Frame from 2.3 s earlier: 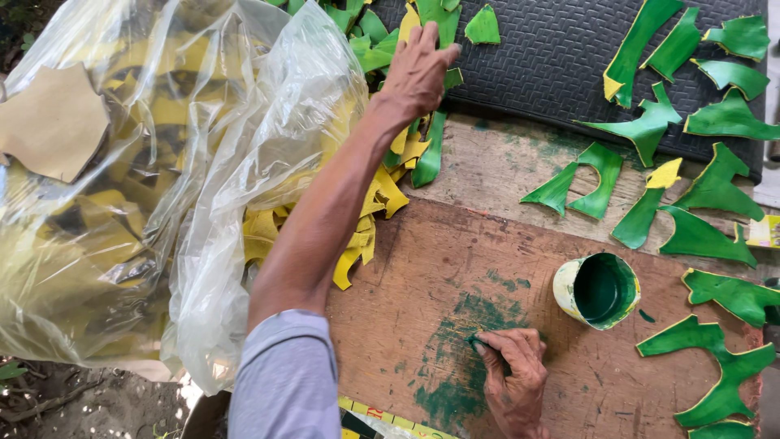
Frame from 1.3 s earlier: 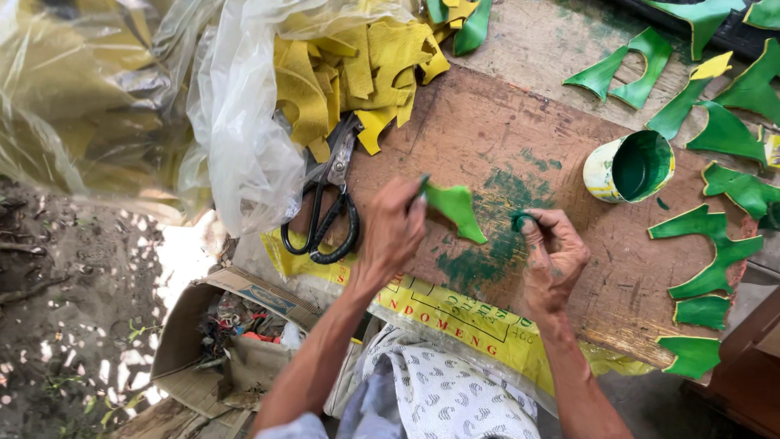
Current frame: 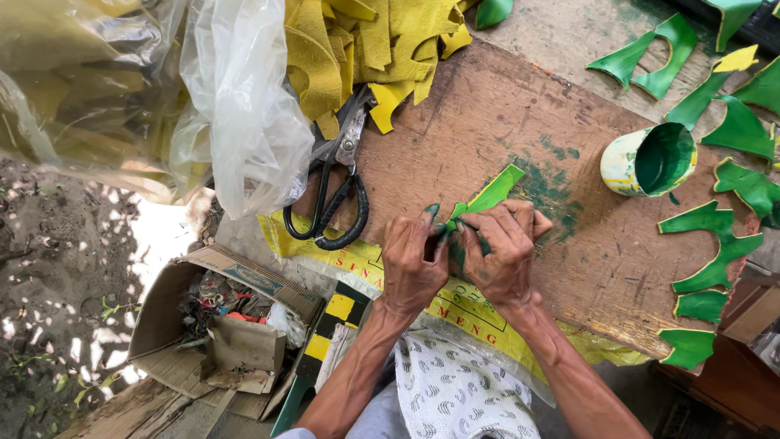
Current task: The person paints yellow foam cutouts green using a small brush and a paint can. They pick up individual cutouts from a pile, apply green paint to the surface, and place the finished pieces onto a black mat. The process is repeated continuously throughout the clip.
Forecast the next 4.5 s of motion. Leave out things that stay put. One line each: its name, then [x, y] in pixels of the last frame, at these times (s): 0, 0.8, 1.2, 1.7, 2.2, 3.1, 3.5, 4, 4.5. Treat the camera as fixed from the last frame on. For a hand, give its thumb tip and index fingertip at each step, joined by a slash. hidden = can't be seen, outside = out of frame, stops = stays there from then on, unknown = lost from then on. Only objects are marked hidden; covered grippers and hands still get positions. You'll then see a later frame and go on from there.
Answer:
small green paint sponge: [461, 224] [520, 159] [504, 194] [505, 205] [484, 220] [461, 217] [453, 219] [467, 209] [456, 221]
angular green cutout with pointed tail: [486, 198] [484, 199] [488, 201] [490, 200] [481, 201] [496, 186] stops
left hand: [442, 238]/[433, 207] [442, 236]/[436, 203] [444, 235]/[439, 200] [443, 234]/[437, 199] [442, 234]/[437, 201] [442, 231]/[435, 200] [442, 233]/[435, 198] [440, 234]/[433, 198] [439, 237]/[429, 190]
right hand: [461, 228]/[466, 219] [519, 161]/[521, 166] [500, 194]/[506, 196] [503, 196]/[502, 202] [493, 206]/[489, 214] [466, 205]/[465, 209] [458, 214]/[462, 211] [464, 210]/[469, 208] [460, 222]/[462, 217]

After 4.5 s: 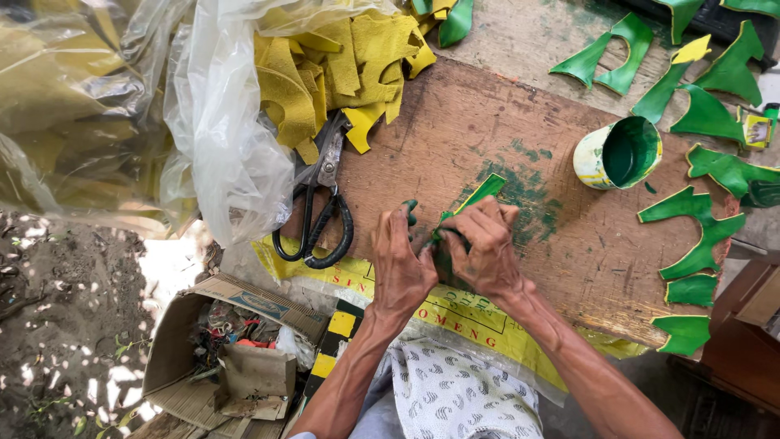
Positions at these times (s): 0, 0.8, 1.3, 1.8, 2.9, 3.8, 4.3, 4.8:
small green paint sponge: [441, 232] [497, 186] [448, 232] [477, 225] hidden hidden hidden [482, 143]
angular green cutout with pointed tail: [480, 195] [471, 215] [479, 200] [470, 211] [425, 199] [436, 193] [449, 172] [444, 197]
left hand: [427, 249]/[412, 205] [426, 250]/[416, 207] [437, 249]/[425, 217] [434, 248]/[424, 221] [411, 246]/[396, 234] [416, 234]/[406, 227] [416, 234]/[406, 217] [414, 239]/[402, 221]
right hand: [445, 232]/[447, 228] [483, 186]/[489, 187] [464, 221]/[463, 226] [481, 207]/[480, 214] [444, 179]/[446, 185] [457, 167]/[462, 181] [437, 193]/[435, 200] [475, 160]/[475, 167]

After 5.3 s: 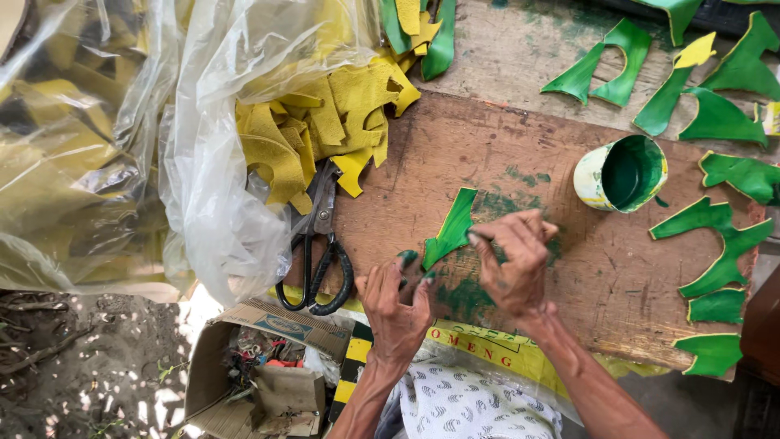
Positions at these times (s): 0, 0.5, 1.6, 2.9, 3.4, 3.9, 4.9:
small green paint sponge: [473, 234] hidden [506, 261] hidden [518, 244] [517, 242] [479, 286]
angular green cutout with pointed tail: [452, 230] [455, 228] outside outside outside outside hidden
small triangular green cutout: hidden hidden outside outside outside outside [436, 231]
left hand: [423, 279]/[407, 256] [425, 271]/[408, 254] outside outside outside outside [468, 289]/[453, 274]
right hand: [470, 233]/[473, 230] [490, 173]/[487, 177] [521, 261]/[513, 250] unknown

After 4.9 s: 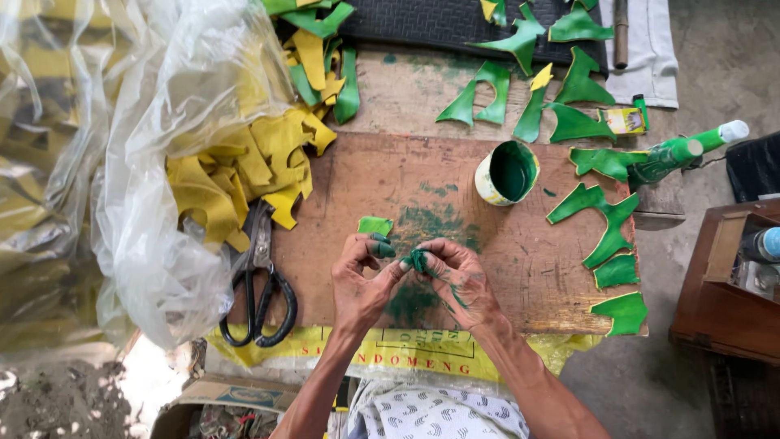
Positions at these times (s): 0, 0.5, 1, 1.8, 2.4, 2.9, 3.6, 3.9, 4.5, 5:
small green paint sponge: [417, 260] [420, 240] [399, 239] [395, 212] [404, 221] [411, 230] [395, 249] [397, 232] [380, 248] [417, 246]
small triangular green cutout: [375, 227] [375, 227] [377, 233] [390, 236] [381, 237] [387, 243] [387, 253] stops
left hand: [406, 263]/[391, 253] [349, 259]/[342, 244] [362, 235]/[363, 225] [374, 230]/[367, 222] [367, 228]/[366, 220] [370, 256]/[364, 235] [367, 253]/[370, 236] [366, 255]/[365, 228] [362, 255]/[360, 219] [370, 261]/[361, 222]
right hand: [429, 259]/[423, 251] [420, 244]/[418, 233] [401, 239]/[400, 230] [387, 227]/[390, 229] [392, 209]/[395, 214] [412, 227]/[412, 222] [401, 230]/[399, 235] [396, 230]/[397, 231] [388, 236]/[391, 240] [417, 239]/[416, 234]

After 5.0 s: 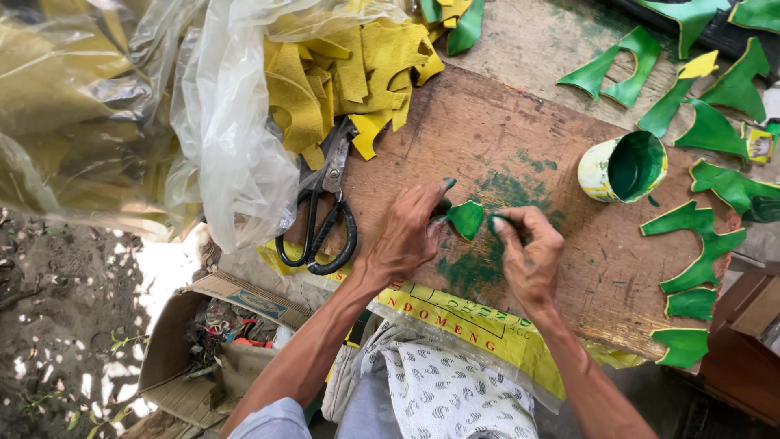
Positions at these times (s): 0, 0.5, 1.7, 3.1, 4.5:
small green paint sponge: [495, 223] [494, 220] [497, 211] [502, 217] [550, 212]
left hand: [438, 223]/[449, 181] [450, 214]/[486, 178] [465, 248]/[442, 200] [454, 242]/[441, 199] outside
right hand: [497, 217]/[498, 211] [492, 221]/[497, 216] [497, 210]/[502, 204] [502, 219]/[508, 213] [548, 210]/[557, 205]

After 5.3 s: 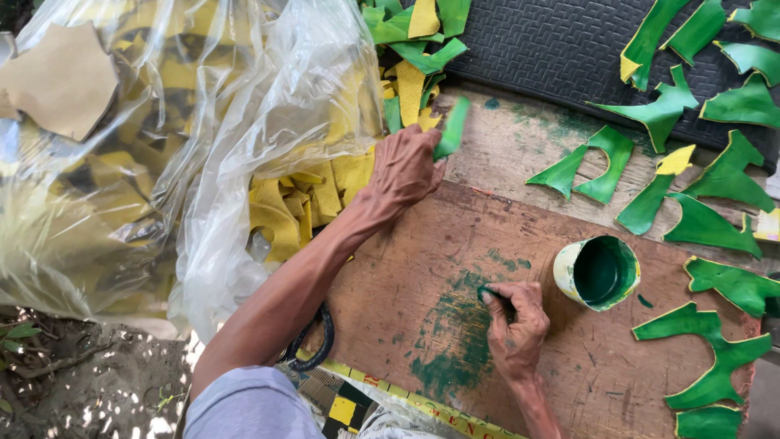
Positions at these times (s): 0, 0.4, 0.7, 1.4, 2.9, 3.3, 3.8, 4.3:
small green paint sponge: [485, 294] [515, 302] [505, 322] [394, 351] [450, 259] [414, 328] hidden hidden
long narrow green cutout: [452, 129] [425, 343] [415, 295] [405, 310] [415, 301] [411, 309] [404, 312] [402, 304]
left hand: [438, 159]/[432, 144] [398, 300]/[422, 297] [416, 275]/[423, 259] [380, 395]/[382, 375] [395, 400]/[392, 380] [399, 351]/[382, 333] [400, 358]/[379, 351] [398, 354]/[379, 353]
right hand: [486, 293]/[491, 288] [514, 304]/[519, 299] [505, 320]/[510, 310] [399, 352]/[395, 345] [445, 269]/[452, 270] [413, 326]/[414, 321] [426, 304]/[428, 304] [414, 300]/[410, 307]

